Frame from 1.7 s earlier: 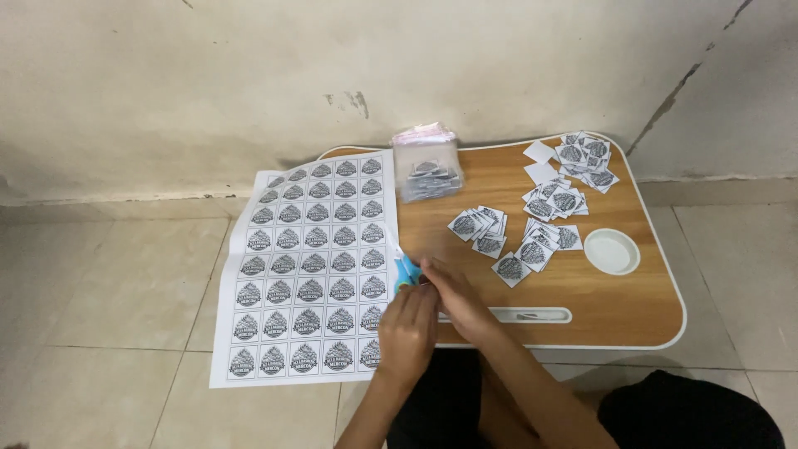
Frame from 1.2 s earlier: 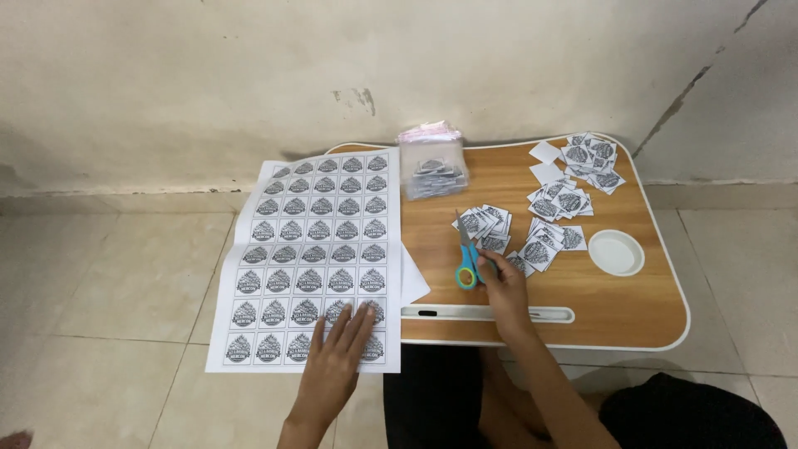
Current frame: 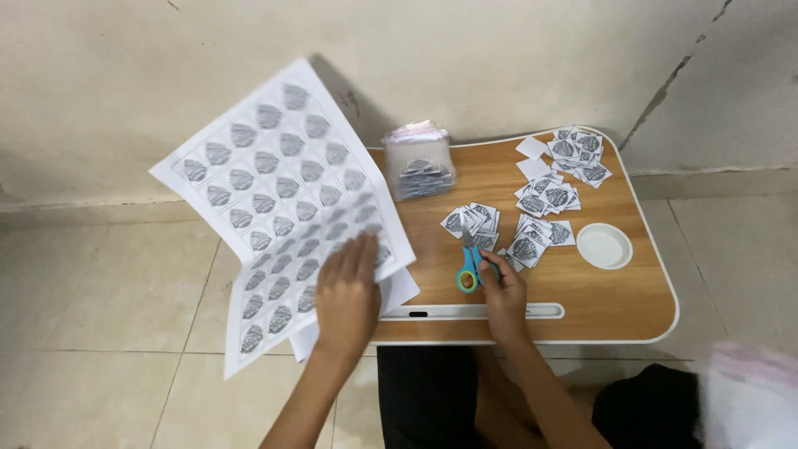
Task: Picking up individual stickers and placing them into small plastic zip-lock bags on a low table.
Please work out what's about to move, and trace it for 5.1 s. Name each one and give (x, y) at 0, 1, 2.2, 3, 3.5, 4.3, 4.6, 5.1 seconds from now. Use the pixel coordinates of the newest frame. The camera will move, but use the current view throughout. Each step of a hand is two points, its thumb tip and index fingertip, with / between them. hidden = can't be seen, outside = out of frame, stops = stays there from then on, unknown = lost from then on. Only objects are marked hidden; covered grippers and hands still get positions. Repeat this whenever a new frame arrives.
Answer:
large printed sticker sheet: (287, 218) (310, 259) stops
blue-handled scissors: (470, 258) (411, 261) stops
stack of empty clear plastic bags: (752, 399) (623, 310) stops
small clear plastic bag: hidden hidden (524, 293) (522, 289) (522, 276) (518, 254) stops
left hand: (362, 269)/(376, 235) (426, 320)/(423, 302) (502, 291)/(482, 255) (491, 271)/(495, 266) (493, 265)/(457, 246) (511, 285)/(517, 269) (501, 272)/(504, 263) (512, 274)/(514, 275)
right hand: (485, 265)/(482, 253) (534, 285)/(533, 267) (613, 284)/(552, 263) (555, 302)/(549, 293) (560, 279)/(565, 274) (536, 300)/(524, 273) (547, 312)/(529, 281) (539, 319)/(522, 289)

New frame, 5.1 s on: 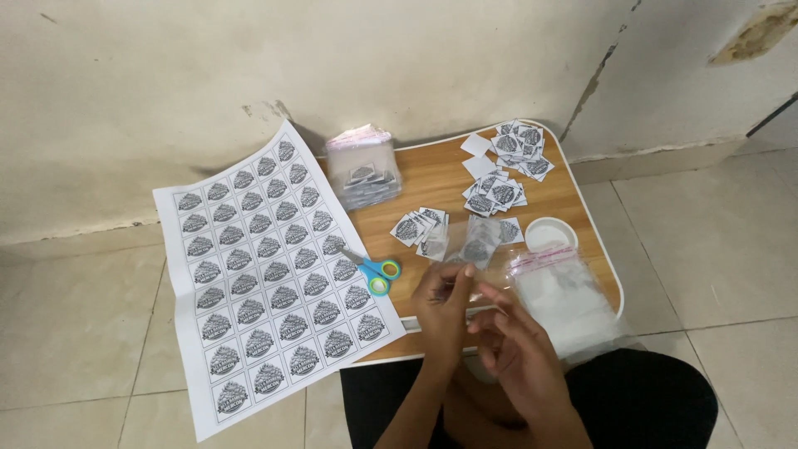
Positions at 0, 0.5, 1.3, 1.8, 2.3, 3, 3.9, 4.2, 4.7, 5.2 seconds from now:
small clear plastic bag: (471, 256) (509, 285) (494, 278) (494, 277) (488, 272) (482, 277) (405, 272) (411, 273) stops
left hand: (471, 273)/(473, 274) (510, 319)/(498, 273) (470, 268)/(469, 266) (460, 265)/(461, 262) (460, 267)/(458, 262) (462, 277)/(462, 266) (363, 248)/(368, 223) (367, 248)/(376, 225) (372, 246)/(380, 223) (374, 246)/(380, 225)
right hand: (501, 315)/(482, 286) (526, 303)/(521, 301) (524, 285)/(518, 274) (553, 272)/(505, 264) (523, 286)/(494, 264) (530, 269)/(485, 253) (497, 274)/(496, 263) (469, 287)/(468, 277) (466, 279)/(467, 276) (480, 273)/(478, 272)

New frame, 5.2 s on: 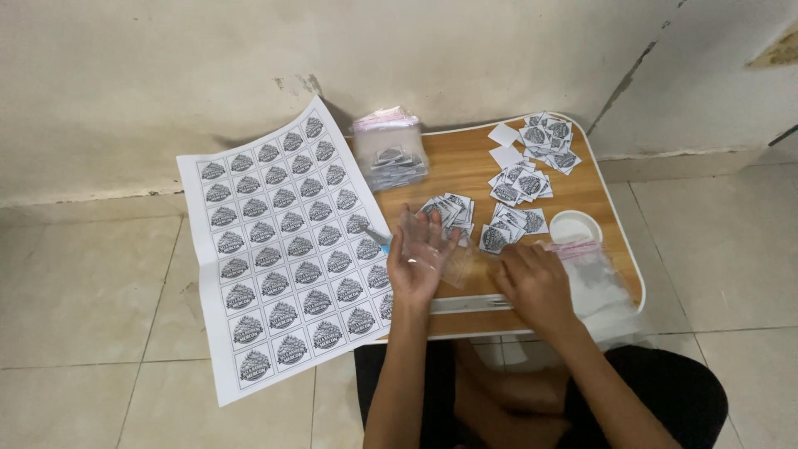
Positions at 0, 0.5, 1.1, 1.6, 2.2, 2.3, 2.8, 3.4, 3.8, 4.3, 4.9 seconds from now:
small clear plastic bag: (434, 252) (436, 247) (437, 243) (438, 245) (438, 251) (438, 251) (439, 248) (441, 248) (448, 255) stops
square printed sticker: (474, 258) (473, 262) (459, 263) (451, 260) (476, 266) (469, 267) (461, 265) (454, 266) (448, 264) (446, 258) (443, 255)
left hand: (397, 227)/(403, 207) (398, 226)/(406, 209) (400, 225)/(407, 206) (400, 225)/(406, 206) (400, 225)/(407, 208) (401, 226)/(407, 208) (402, 227)/(409, 208) (406, 230)/(411, 201) (418, 239)/(423, 199) (420, 236)/(434, 202) (418, 237)/(433, 201)
right hand: (502, 259)/(500, 258) (490, 269)/(485, 270) (474, 272)/(469, 271) (468, 271)/(463, 266) (493, 280)/(485, 275) (489, 280)/(478, 275) (479, 278)/(471, 273) (493, 293)/(471, 289) (487, 292)/(463, 282) (490, 287)/(466, 273) (487, 284)/(461, 271)

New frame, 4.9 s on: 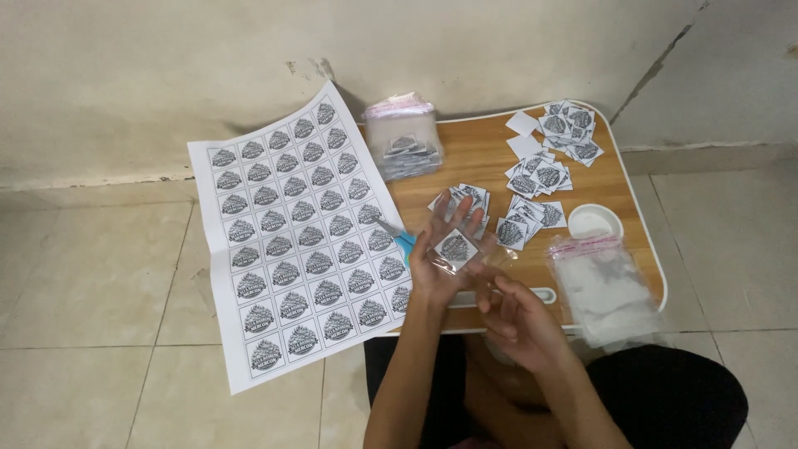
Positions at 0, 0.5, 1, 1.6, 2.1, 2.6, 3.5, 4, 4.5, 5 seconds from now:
small clear plastic bag: (461, 251) (470, 248) (477, 245) (527, 233) (555, 226) (526, 197) (398, 133) (407, 130) stops
square printed sticker: (455, 249) (458, 237) (463, 226) (505, 218) (527, 240) (497, 232) (401, 155) (408, 146) stops
small clear plastic bag: hidden hidden hidden hidden hidden hidden hidden hidden (593, 273) (563, 274)
left hand: (431, 230)/(447, 193) (443, 236)/(464, 195) (444, 225)/(491, 210) (462, 202)/(492, 193) (511, 235)/(509, 231) (490, 228)/(485, 226) (385, 130)/(361, 137) (481, 212)/(478, 184) (527, 273)/(523, 255) (554, 304)/(555, 280)
right hand: (501, 281)/(473, 266) (506, 277)/(477, 265) (504, 254)/(476, 281) (550, 247)/(539, 261) (571, 244)/(573, 237) (516, 242)/(519, 233) (483, 274)/(489, 247) (516, 284)/(517, 262) (573, 269)/(584, 247) (603, 275)/(558, 248)

